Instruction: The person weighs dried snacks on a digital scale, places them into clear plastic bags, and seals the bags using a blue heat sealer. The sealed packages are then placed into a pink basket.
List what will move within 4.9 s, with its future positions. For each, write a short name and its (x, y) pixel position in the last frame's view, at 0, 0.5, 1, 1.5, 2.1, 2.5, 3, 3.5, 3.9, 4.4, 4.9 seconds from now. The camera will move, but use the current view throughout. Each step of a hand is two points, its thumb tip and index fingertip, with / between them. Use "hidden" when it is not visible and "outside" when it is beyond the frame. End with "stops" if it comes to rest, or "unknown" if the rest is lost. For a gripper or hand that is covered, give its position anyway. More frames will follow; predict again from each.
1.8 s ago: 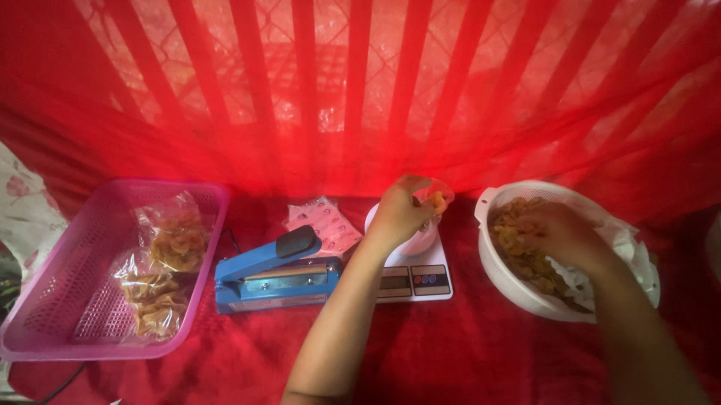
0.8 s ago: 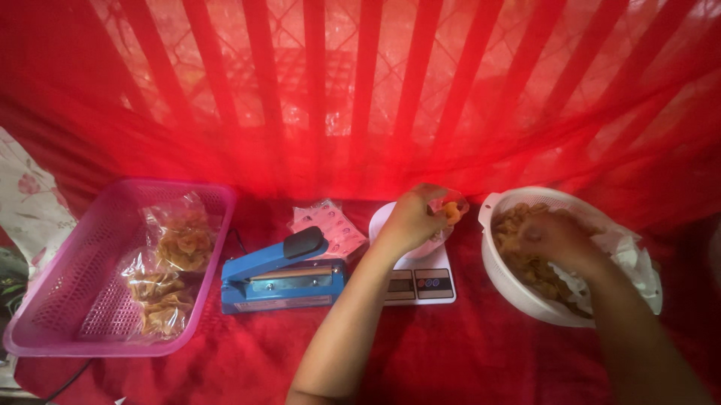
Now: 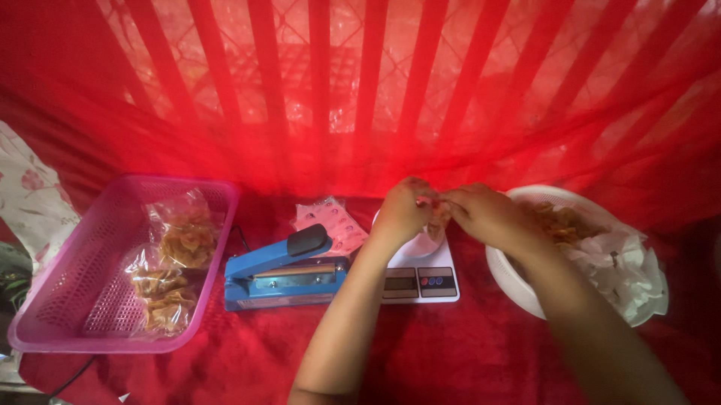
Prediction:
clear plastic bag of banana chips: (436, 219) (441, 221) (440, 212) (443, 210) (451, 214) (452, 219) (448, 211) stops
golden banana chip: hidden hidden hidden hidden (532, 212) (457, 207) hidden hidden hidden hidden hidden
left hand: (432, 202)/(439, 192) (437, 220)/(441, 209) (436, 213)/(438, 189) (434, 208)/(438, 186) (442, 214)/(447, 190) (457, 219)/(453, 210) (443, 216)/(446, 196) (449, 212)/(449, 181) (442, 209)/(448, 191) stops
right hand: (448, 207)/(439, 199) (455, 221)/(453, 217) (547, 225)/(547, 218) (550, 235)/(537, 230) (546, 211)/(539, 213) (464, 206)/(465, 193) (575, 218)/(577, 208) (572, 218)/(577, 213) (573, 211)/(568, 207) (548, 218)/(539, 208) (543, 208)/(543, 207)

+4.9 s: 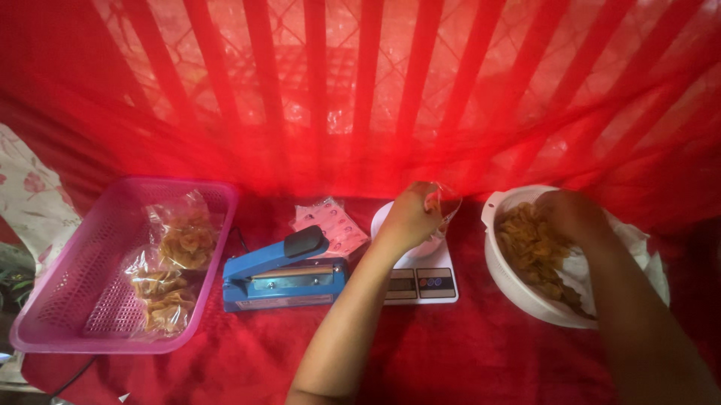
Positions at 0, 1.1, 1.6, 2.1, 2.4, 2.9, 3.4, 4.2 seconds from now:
golden banana chip: hidden hidden (526, 213) (480, 188) (439, 198) hidden hidden hidden
left hand: (436, 209)/(441, 194) (438, 220)/(437, 196) (441, 216)/(443, 195) (443, 218)/(448, 194) (436, 212)/(444, 209) (432, 213)/(433, 188) (437, 217)/(435, 187) (424, 200)/(427, 201)
right hand: (541, 208)/(541, 208) (541, 211)/(546, 210) (534, 214)/(539, 211) (495, 195)/(490, 196) (449, 203)/(455, 198) (555, 188)/(561, 182) (558, 205)/(552, 207) (450, 216)/(449, 214)

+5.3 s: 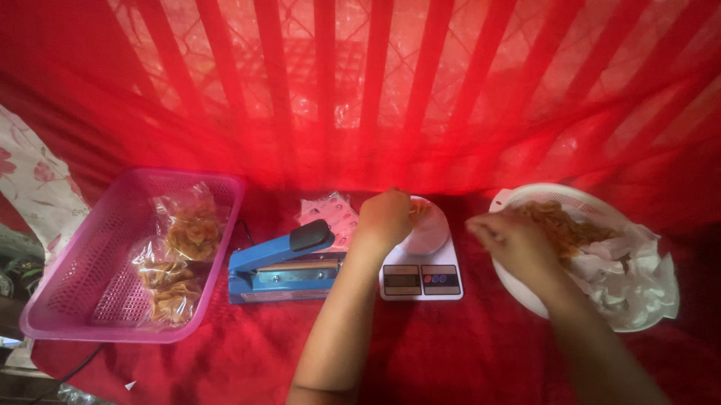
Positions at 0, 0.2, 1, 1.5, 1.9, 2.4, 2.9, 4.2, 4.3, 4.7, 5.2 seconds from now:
clear plastic bag of banana chips: (418, 211) (422, 210) (441, 215) (432, 217) (432, 215) (431, 212) (426, 211) stops
left hand: (423, 207)/(410, 209) (422, 207)/(411, 203) (435, 216)/(431, 207) (432, 219)/(438, 209) (433, 214)/(437, 206) (432, 212)/(437, 201) (426, 213)/(432, 203) (425, 212)/(429, 204) (426, 210)/(431, 197) stops
right hand: (473, 230)/(469, 220) (521, 211)/(517, 190) (559, 213)/(558, 214) (566, 215)/(554, 204) (587, 219)/(579, 210) (586, 231)/(579, 222) (585, 213)/(576, 204) (552, 231)/(544, 223) (546, 238)/(539, 220) (562, 220)/(556, 214) (545, 260)/(534, 238)

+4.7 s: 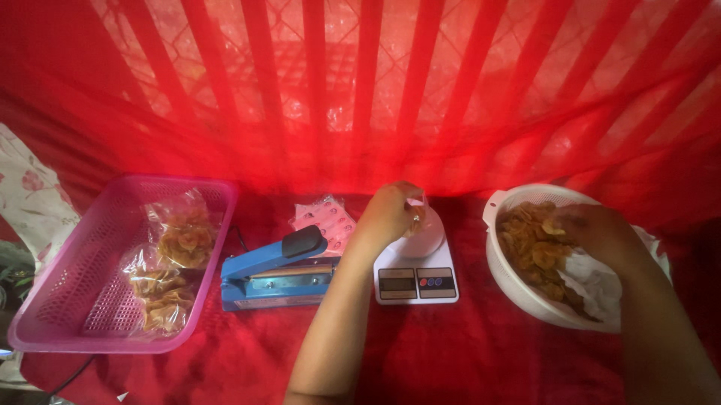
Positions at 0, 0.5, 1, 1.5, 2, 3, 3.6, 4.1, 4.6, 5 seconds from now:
clear plastic bag of banana chips: (415, 217) (415, 217) (415, 216) (425, 221) (438, 238) (424, 213) (428, 236) (438, 237) (435, 233) (433, 229)
left hand: (416, 214)/(423, 199) (417, 215)/(423, 202) (416, 219)/(421, 204) (423, 224)/(429, 213) (432, 231)/(447, 218) (423, 216)/(429, 206) (424, 231)/(433, 230) (437, 238)/(441, 242) (434, 230)/(426, 235) (426, 223)/(432, 212)
right hand: (556, 221)/(550, 216) (540, 262)/(528, 239) (542, 268)/(538, 260) (551, 233)/(549, 232) (452, 227)/(457, 223) (438, 225)/(425, 211) (521, 196)/(528, 203) (540, 223)/(526, 220) (516, 261)/(522, 258) (531, 234)/(534, 232)

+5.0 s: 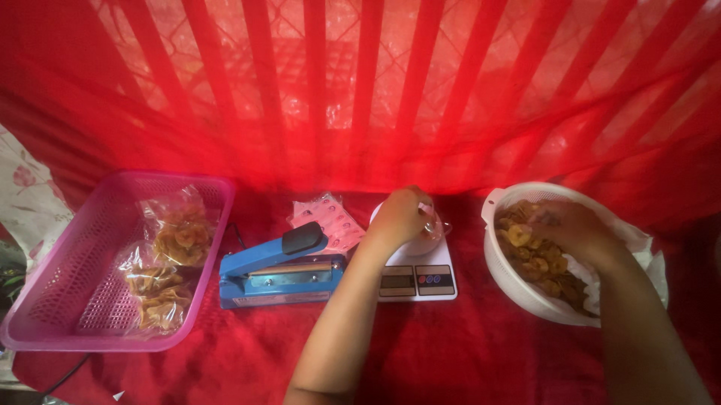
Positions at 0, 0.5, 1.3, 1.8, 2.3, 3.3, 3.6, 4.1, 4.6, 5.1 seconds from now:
clear plastic bag of banana chips: (431, 226) (426, 227) (426, 222) (425, 219) (397, 216) (424, 222) (426, 219) (409, 217) (395, 215) (427, 229)
left hand: (425, 220)/(431, 208) (424, 222)/(432, 209) (415, 224)/(429, 221) (412, 224)/(424, 222) (431, 233)/(431, 224) (409, 219)/(408, 211) (414, 223)/(419, 214) (435, 230)/(435, 233) (426, 233)/(425, 218) (414, 230)/(412, 217)
right hand: (529, 231)/(532, 229) (440, 224)/(433, 209) (490, 213)/(492, 207) (537, 204)/(541, 185) (534, 253)/(526, 243) (433, 228)/(438, 225) (503, 219)/(496, 211) (501, 224)/(498, 219) (501, 241)/(493, 232) (445, 252)/(438, 243)

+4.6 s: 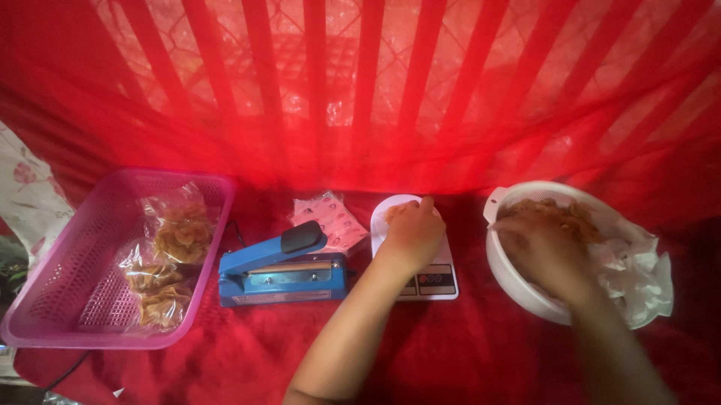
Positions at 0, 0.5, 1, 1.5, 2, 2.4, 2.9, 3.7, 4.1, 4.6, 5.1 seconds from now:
clear plastic bag of banana chips: (397, 214) (430, 228) (429, 232) (425, 235) (428, 240) (430, 231) (439, 221) (426, 176) (436, 178) (424, 174) (440, 191)
left hand: (428, 232)/(427, 216) (416, 228)/(414, 215) (400, 223)/(395, 216) (413, 219)/(408, 215) (420, 224)/(421, 223) (412, 217)/(410, 216) (423, 206)/(413, 200) (407, 157)/(393, 137) (422, 163)/(428, 162) (407, 159)/(412, 156) (431, 168)/(437, 169)
right hand: (504, 240)/(496, 231) (447, 251)/(440, 242) (453, 219)/(454, 218) (451, 231)/(462, 229) (461, 255)/(458, 246) (458, 245)/(465, 239) (462, 210)/(469, 204) (447, 182)/(441, 180) (471, 173)/(455, 171) (471, 177)/(465, 176) (471, 178)/(466, 166)

